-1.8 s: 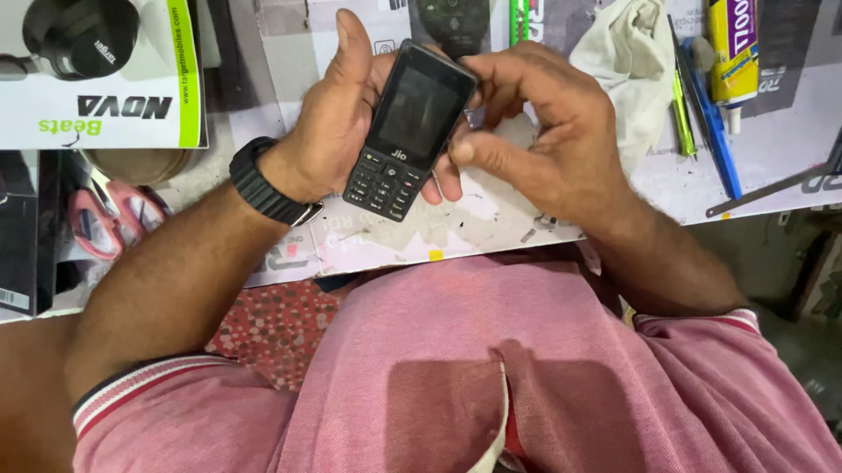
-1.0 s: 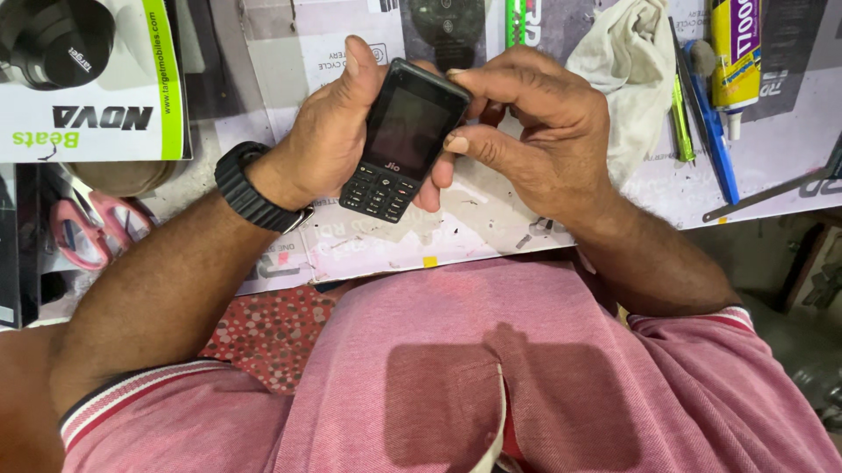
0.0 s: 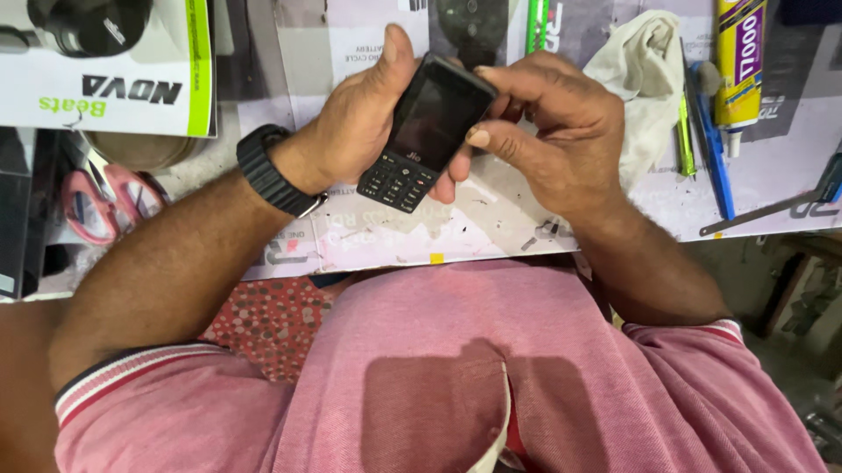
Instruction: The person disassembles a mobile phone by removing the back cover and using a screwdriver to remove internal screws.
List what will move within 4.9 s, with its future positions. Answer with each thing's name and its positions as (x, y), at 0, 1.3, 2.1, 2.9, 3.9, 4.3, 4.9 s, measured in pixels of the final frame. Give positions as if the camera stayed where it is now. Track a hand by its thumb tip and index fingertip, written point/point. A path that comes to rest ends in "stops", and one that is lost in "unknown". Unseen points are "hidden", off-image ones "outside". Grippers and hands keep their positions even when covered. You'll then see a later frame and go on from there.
black Jio keypad phone: (426, 133) (423, 133) (451, 83) (482, 52) (478, 63) (483, 68) (480, 76)
left hand: (384, 24)/(487, 110) (422, 58)/(467, 124) outside/(426, 33) (412, 71)/(446, 40) (467, 74)/(454, 42) (461, 90)/(457, 53) (459, 94)/(457, 59)
right hand: (474, 132)/(487, 82) (482, 97)/(448, 90) (531, 82)/(508, 69) (563, 95)/(571, 62) (567, 75)/(540, 74) (566, 73)/(546, 88) (559, 66)/(540, 74)

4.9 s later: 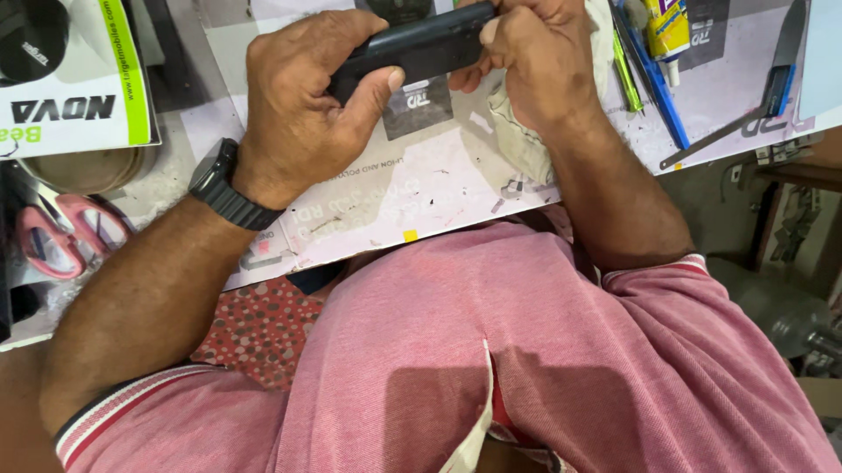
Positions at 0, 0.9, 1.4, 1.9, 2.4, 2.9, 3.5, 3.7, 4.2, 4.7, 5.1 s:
black Jio keypad phone: (413, 51) (402, 55) (404, 52) (413, 38) (419, 31) (404, 21) (399, 13) (401, 17) (418, 72) (401, 82) (405, 77)
left hand: (392, 74)/(379, 37) (381, 70)/(368, 40) (378, 70)/outside (390, 53)/outside (382, 50)/(345, 10) (358, 20)/(359, 0) (339, 14)/outside (358, 27)/outside (373, 79)/(388, 44) (378, 67)/(389, 51) (395, 79)/(398, 51)
right hand: (496, 28)/(478, 39) (492, 44)/(457, 55) (466, 45)/(399, 55) (482, 15)/(407, 46) (488, 44)/(414, 53) (459, 65)/(435, 2) (459, 59)/outside (464, 61)/outside (435, 106)/(448, 51) (420, 103)/(425, 65) (426, 101)/(433, 59)

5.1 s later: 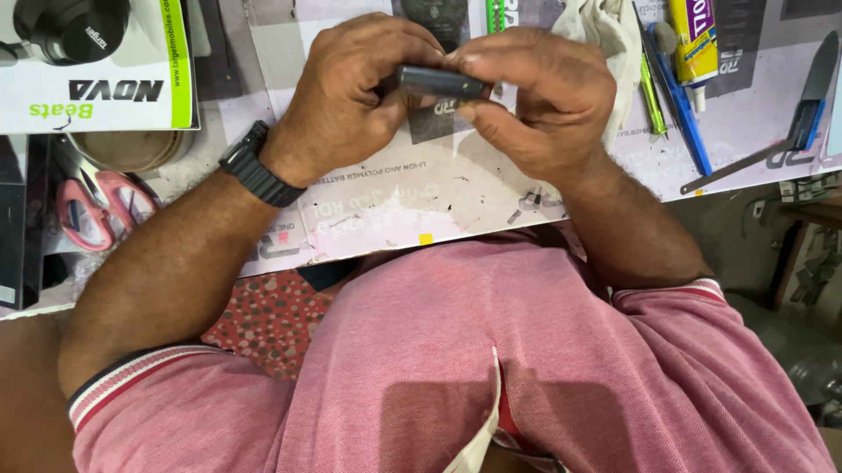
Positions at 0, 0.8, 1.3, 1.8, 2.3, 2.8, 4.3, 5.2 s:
black Jio keypad phone: (441, 84) (446, 30) (453, 24) (461, 41) (441, 49) (437, 56) (445, 79) (450, 84)
left hand: (430, 87)/(437, 60) outside/(420, 9) (357, 1)/(423, 39) (382, 17)/outside (414, 53)/outside (403, 49)/outside (449, 110)/(411, 35) (452, 124)/(413, 48)
right hand: (459, 107)/(471, 67) (482, 53)/(487, 3) (515, 24)/(492, 16) (520, 43)/(477, 39) (428, 123)/(449, 30) (459, 114)/(443, 13) (476, 79)/(425, 50) (470, 70)/(432, 69)

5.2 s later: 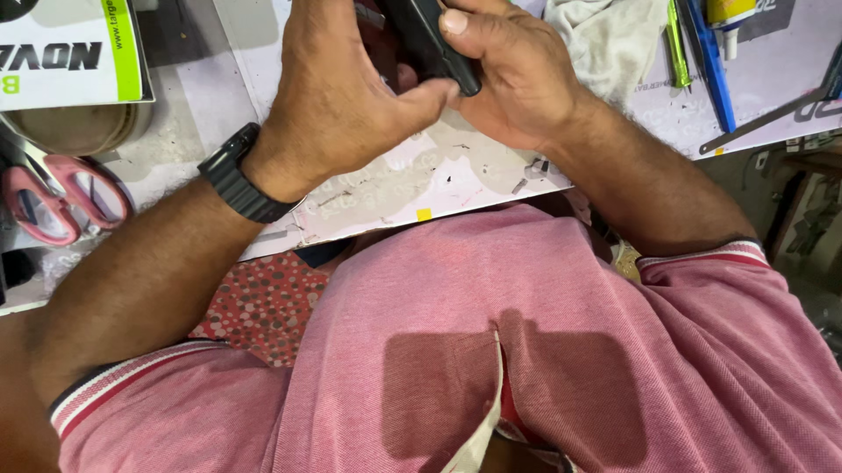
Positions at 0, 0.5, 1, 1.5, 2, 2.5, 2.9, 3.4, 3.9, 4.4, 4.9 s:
black Jio keypad phone: (432, 35) (407, 9) (444, 24) (434, 22) (422, 13) (423, 31) (415, 33) (443, 68) (436, 26) outside outside
left hand: (437, 84)/outside outside outside (449, 94)/outside outside (362, 20)/outside (352, 25)/outside (393, 137)/(449, 4) (370, 103)/outside outside outside
right hand: (456, 17)/(410, 18) (452, 46)/outside outside outside (466, 33)/outside (469, 46)/(415, 27) (459, 53)/(409, 37) (458, 100)/(434, 95) (446, 68)/(433, 46) outside (439, 13)/outside

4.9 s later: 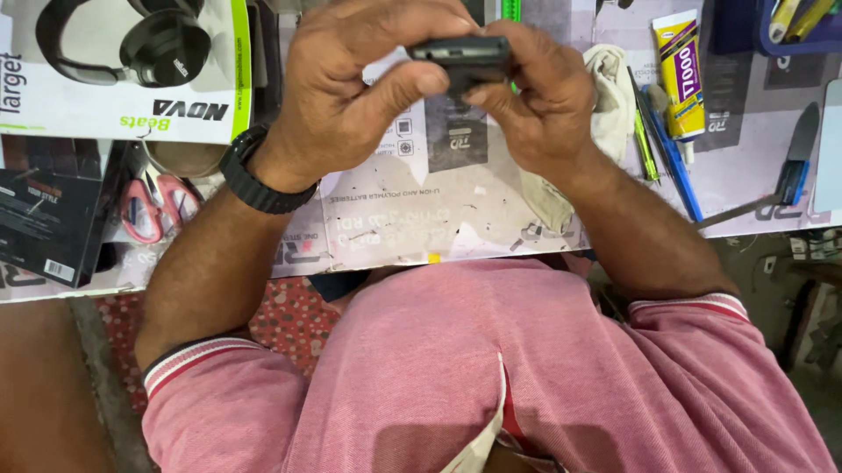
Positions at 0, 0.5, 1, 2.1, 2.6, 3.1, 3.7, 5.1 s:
black Jio keypad phone: (460, 59) (433, 41) (432, 51) (435, 47) (441, 49) (453, 56) (462, 69) (448, 45)
left hand: (439, 75)/(451, 30) outside (398, 18)/(404, 12) (406, 19)/(415, 13) (406, 5)/(404, 29) (419, 14)/(407, 31) (438, 26)/(432, 51) (452, 62)/(435, 26)
right hand: (468, 101)/(480, 44) (470, 104)/(449, 18) (450, 117)/(446, 25) (460, 104)/(452, 27) (465, 87)/(458, 28) (478, 73)/(462, 19) (481, 65)/(443, 56) (452, 110)/(445, 34)

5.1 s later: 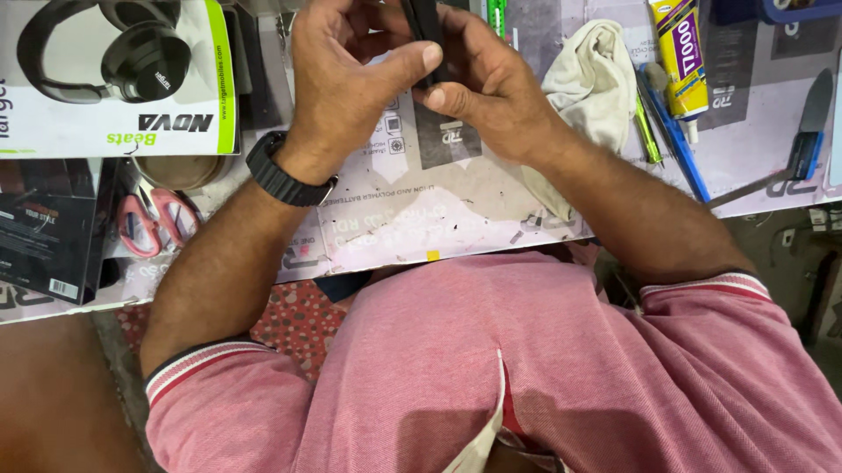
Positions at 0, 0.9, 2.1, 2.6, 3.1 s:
black Jio keypad phone: (425, 33) (440, 88) (416, 94) (429, 103) (431, 107)
left hand: (430, 50)/(410, 14) (420, 42)/(418, 69) (408, 49)/(391, 65) (404, 66)/(403, 77) unknown
right hand: (433, 100)/(423, 21) (451, 81)/(427, 83) unknown

